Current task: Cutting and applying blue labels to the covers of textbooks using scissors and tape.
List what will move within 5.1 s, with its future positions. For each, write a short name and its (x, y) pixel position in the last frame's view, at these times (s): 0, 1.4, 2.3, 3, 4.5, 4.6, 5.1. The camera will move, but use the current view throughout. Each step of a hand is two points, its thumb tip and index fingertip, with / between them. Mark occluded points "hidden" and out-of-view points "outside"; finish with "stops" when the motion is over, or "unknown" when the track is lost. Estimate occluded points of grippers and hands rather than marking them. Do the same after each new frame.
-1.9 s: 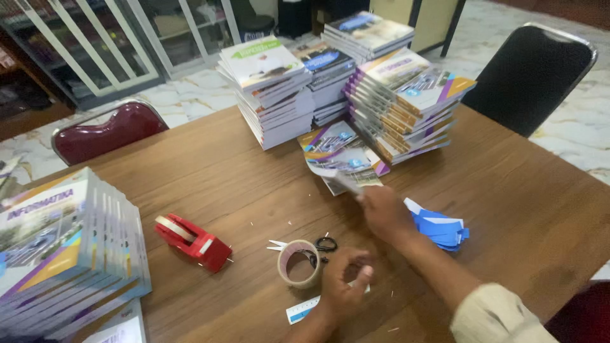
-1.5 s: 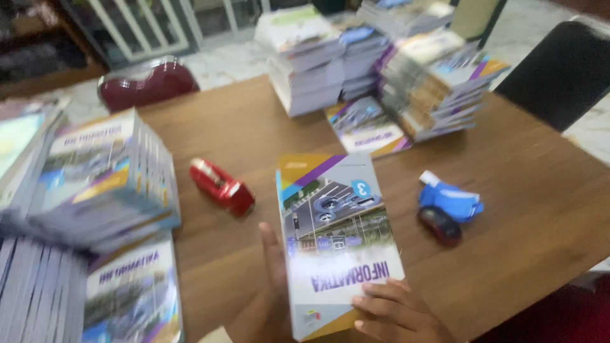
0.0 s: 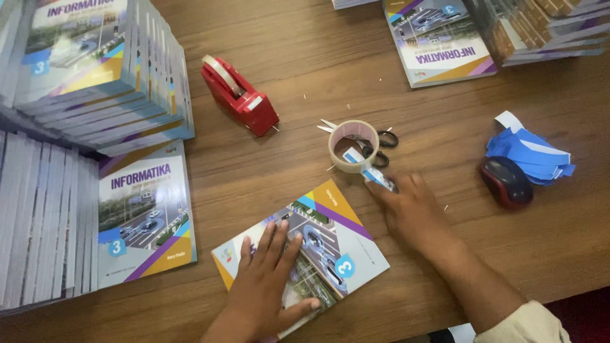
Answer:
Informatika textbook: (301, 257) (302, 225) stops
blue label strip: hidden (565, 160) (413, 257) (342, 245) (289, 224) stops
black-handled scissors: (367, 143) (367, 143) (367, 143) (367, 143) (328, 251) (324, 250) (319, 249)
blue and white ruler: (370, 171) (386, 176) stops
left hand: (319, 305)/(298, 236) (488, 283)/(498, 241) (408, 260)/(400, 227) (355, 245)/(355, 240) (308, 222)/(301, 230) (306, 222)/(300, 229) (303, 219)/(301, 229)
right hand: (388, 206)/(368, 183) (562, 160)/(571, 155) (429, 252)/(436, 247) (375, 227)/(373, 216) (331, 299)/(319, 249) (329, 298)/(318, 247) (323, 293)/(315, 262)

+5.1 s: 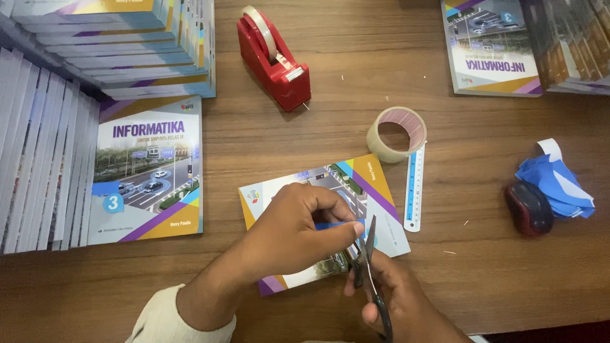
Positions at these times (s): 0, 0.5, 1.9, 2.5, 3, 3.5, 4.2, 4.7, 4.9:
blue label strip: (338, 227) (339, 228) (345, 238) (354, 258) (366, 234) (378, 220) (368, 199) stops
black-handled scissors: (367, 261) (366, 260) (391, 258) (442, 247) (440, 258) (452, 250) (383, 277) stops
left hand: (359, 226)/(354, 235) (361, 229)/(353, 239) (372, 243)/(364, 247) (362, 274)/(374, 227) (371, 211)/(346, 207) (379, 228)/(391, 207) (367, 243)/(370, 168) (370, 242)/(370, 174) (369, 241)/(372, 176)
right hand: (369, 311)/(345, 267) (373, 310)/(351, 284) (372, 289)/(375, 271) (384, 267)/(406, 256) (373, 267)/(398, 259) (384, 258)/(407, 249) (377, 333)/(360, 266) (386, 333)/(359, 274) (387, 331)/(357, 281)

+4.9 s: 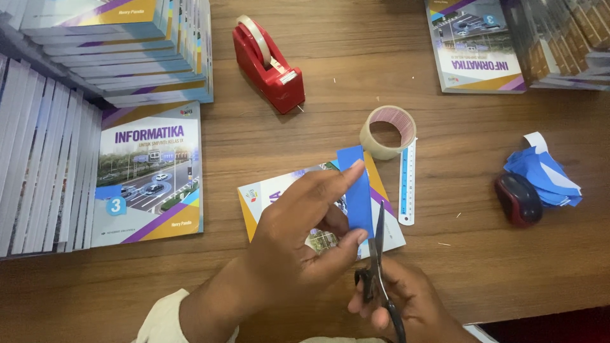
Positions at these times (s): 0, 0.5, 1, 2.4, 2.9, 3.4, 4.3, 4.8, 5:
blue label strip: (356, 192) (356, 194) (356, 194) (362, 200) (365, 202) (372, 209) (378, 216) (382, 221) (387, 224)
black-handled scissors: (376, 266) (375, 266) (374, 266) (382, 265) (383, 264) (386, 265) (389, 263) (391, 264) (394, 265)
left hand: (359, 230)/(358, 168) (357, 231)/(358, 169) (358, 232)/(356, 169) (365, 240)/(361, 173) (366, 243)/(365, 180) (371, 249)/(372, 184) (376, 251)/(378, 190) (380, 254)/(384, 196) (384, 259)/(387, 204)
right hand: (381, 317)/(354, 275) (379, 317)/(352, 277) (377, 320)/(362, 292) (375, 321)/(374, 304) (374, 317)/(377, 303) (377, 319)/(375, 298) (375, 314)/(375, 293) (378, 317)/(377, 294) (382, 316)/(381, 296)

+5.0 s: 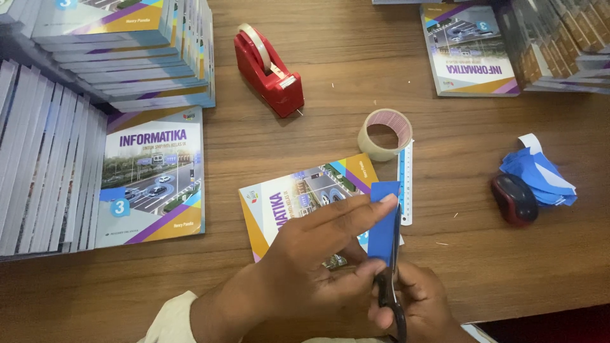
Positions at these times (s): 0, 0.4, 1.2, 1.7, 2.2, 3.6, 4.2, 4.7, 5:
Informatika textbook: (319, 216) (319, 216) (319, 216) (319, 216) (319, 216) (319, 216) (313, 216) (302, 193) (301, 198)
blue label strip: (383, 226) (384, 229) (388, 235) (392, 241) (395, 244) (333, 224) (301, 232) (325, 250) (338, 253)
black-handled scissors: (392, 268) (392, 269) (394, 271) (396, 273) (397, 273) (447, 210) (463, 198) stops
left hand: (381, 260)/(384, 206) (382, 261)/(386, 207) (383, 268)/(391, 214) (389, 273)/(397, 222) (390, 273)/(402, 223) (338, 257)/(342, 220) (303, 240)/(310, 222) (329, 271)/(330, 236) (348, 268)/(349, 242)
right hand: (379, 318)/(380, 299) (379, 317)/(376, 295) (382, 319)/(368, 287) (372, 308)/(363, 279) (379, 314)/(373, 288) (438, 247)/(472, 223) (364, 249)/(365, 234) (348, 249)/(355, 209) (418, 246)/(408, 230)

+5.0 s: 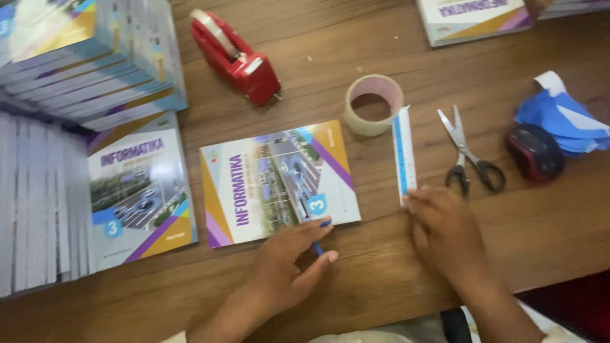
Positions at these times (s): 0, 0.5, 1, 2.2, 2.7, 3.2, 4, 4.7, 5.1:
blue label strip: (320, 240) (355, 203) (389, 166) (302, 232) stops
blue and white ruler: (404, 155) (414, 213) (413, 218) (391, 228) (349, 231) stops
left hand: (333, 254)/(331, 226) (393, 176)/(402, 153) (400, 176)/(402, 170) (309, 237)/(295, 227) (305, 239)/(301, 219) (305, 246)/(301, 214) stops
right hand: (415, 217)/(401, 201) (417, 267)/(410, 260) (397, 266)/(417, 256) (396, 243)/(406, 223) (371, 246)/(364, 221) (367, 245)/(363, 218) stops

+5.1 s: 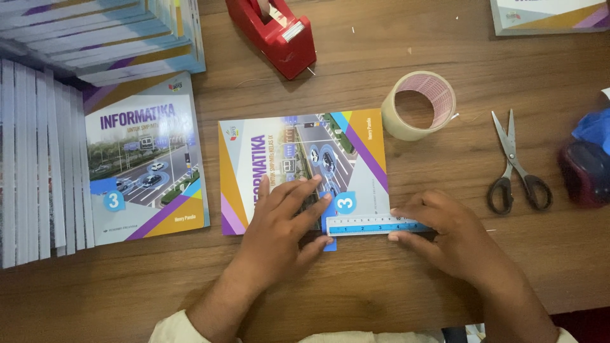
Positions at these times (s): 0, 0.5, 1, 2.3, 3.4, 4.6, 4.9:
blue and white ruler: (376, 225) (377, 225) (378, 225) (378, 224) (425, 174) (397, 173) (397, 173)
right hand: (393, 241)/(391, 215) (393, 239)/(391, 214) (394, 241)/(392, 215) (393, 239)/(392, 214) (415, 191)/(432, 160) (299, 35)/(296, 36) (309, 56)/(317, 26)

